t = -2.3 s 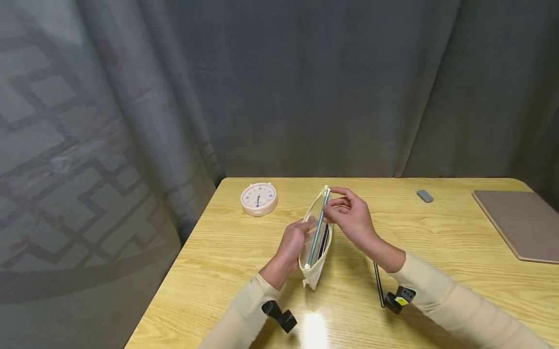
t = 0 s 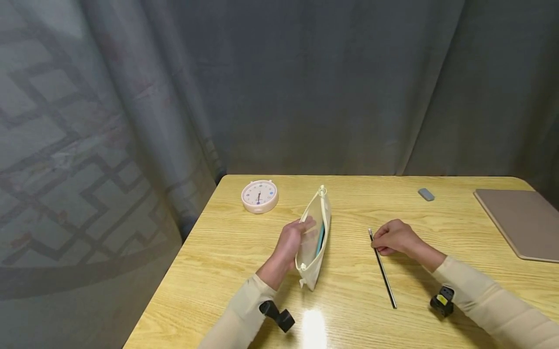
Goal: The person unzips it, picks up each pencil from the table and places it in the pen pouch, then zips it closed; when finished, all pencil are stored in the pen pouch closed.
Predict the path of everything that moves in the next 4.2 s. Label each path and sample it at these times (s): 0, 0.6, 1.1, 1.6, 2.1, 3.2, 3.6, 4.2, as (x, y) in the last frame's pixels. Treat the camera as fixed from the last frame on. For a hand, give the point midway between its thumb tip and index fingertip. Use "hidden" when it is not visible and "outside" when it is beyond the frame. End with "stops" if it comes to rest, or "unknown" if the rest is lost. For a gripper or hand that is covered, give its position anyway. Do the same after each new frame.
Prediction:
black striped pencil: (383, 269) (385, 268) (371, 227) (351, 212) (327, 214) (318, 225) (323, 242) (323, 242)
right hand: (379, 246) (381, 242) (378, 201) (361, 186) (340, 189) (330, 203) (335, 198) (334, 195)

